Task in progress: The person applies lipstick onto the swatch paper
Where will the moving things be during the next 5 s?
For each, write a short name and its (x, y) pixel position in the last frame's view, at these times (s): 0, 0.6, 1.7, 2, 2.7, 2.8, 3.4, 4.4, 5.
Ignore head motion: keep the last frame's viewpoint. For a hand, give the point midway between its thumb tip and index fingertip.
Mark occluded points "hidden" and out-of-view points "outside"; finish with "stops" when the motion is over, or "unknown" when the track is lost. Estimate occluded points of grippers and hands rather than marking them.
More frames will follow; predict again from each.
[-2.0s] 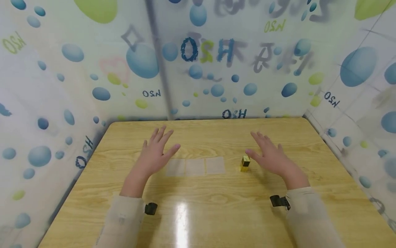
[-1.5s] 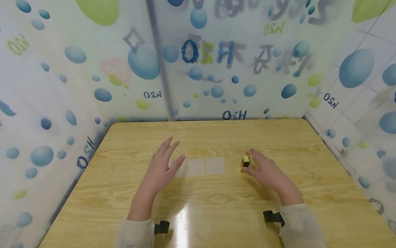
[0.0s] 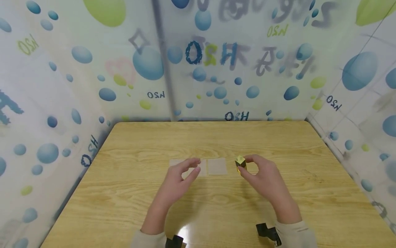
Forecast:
gold lipstick tube: (241, 169) (235, 173) (227, 179) (225, 179) (224, 172) (224, 171) (226, 169) (226, 167) (226, 165)
square gold lipstick cap: (240, 161) (226, 166) (213, 176) (211, 176) (208, 170) (208, 171) (210, 168) (208, 167) (205, 165)
left hand: (197, 164) (208, 166) (215, 177) (215, 179) (212, 172) (212, 173) (213, 171) (212, 168) (208, 166)
right hand: (238, 164) (222, 170) (213, 180) (212, 182) (209, 174) (210, 175) (212, 171) (214, 170) (216, 168)

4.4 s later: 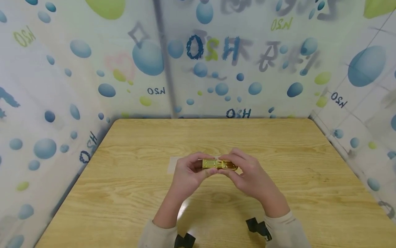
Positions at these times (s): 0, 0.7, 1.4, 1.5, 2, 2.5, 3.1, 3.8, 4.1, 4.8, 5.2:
square gold lipstick cap: (209, 164) (206, 162) (203, 160) (200, 159) (185, 155) (171, 154) (165, 156) (157, 157) (157, 161) stops
left hand: (213, 166) (209, 163) (204, 162) (202, 161) (188, 154) (172, 154) (167, 156) (155, 158) (155, 163) stops
right hand: (215, 168) (217, 165) (219, 166) (220, 166) (220, 165) stops

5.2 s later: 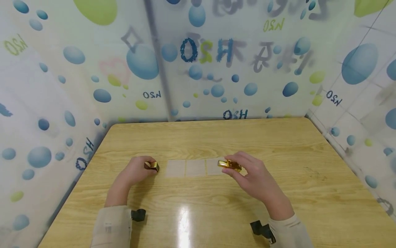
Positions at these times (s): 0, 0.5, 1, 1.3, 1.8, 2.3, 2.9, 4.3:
gold lipstick tube: (230, 165) (230, 165) (229, 164) (229, 164) (226, 164) (220, 167) (214, 179) (209, 171)
left hand: (153, 169) (152, 169) (152, 160) (162, 154) (198, 163) (209, 165) (212, 167) (207, 164)
right hand: (219, 167) (220, 167) (220, 167) (219, 166) (216, 167) (210, 169) (210, 174) (205, 171)

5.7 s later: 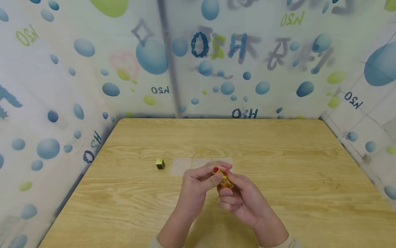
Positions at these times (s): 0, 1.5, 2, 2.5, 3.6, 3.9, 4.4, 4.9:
gold lipstick tube: (223, 178) (223, 173) (223, 173) (222, 175) (221, 175) (221, 175) (223, 171) (221, 165)
left hand: (223, 172) (220, 167) (220, 164) (219, 166) (218, 165) (217, 165) (220, 162) (219, 159)
right hand: (219, 175) (220, 169) (220, 168) (218, 169) (217, 171) (216, 170) (219, 164) (219, 165)

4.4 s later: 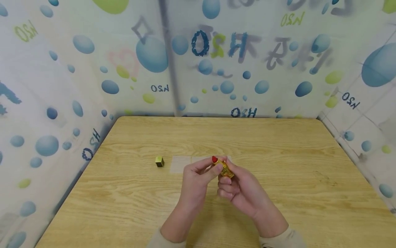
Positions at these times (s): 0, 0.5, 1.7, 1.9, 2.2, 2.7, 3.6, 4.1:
gold lipstick tube: (223, 169) (221, 163) (229, 150) (228, 154) (232, 157) (231, 163) stops
left hand: (220, 160) (219, 157) (205, 153) (207, 162) (210, 162) (213, 163) stops
right hand: (219, 163) (219, 163) (229, 153) (229, 156) (233, 157) (229, 162) stops

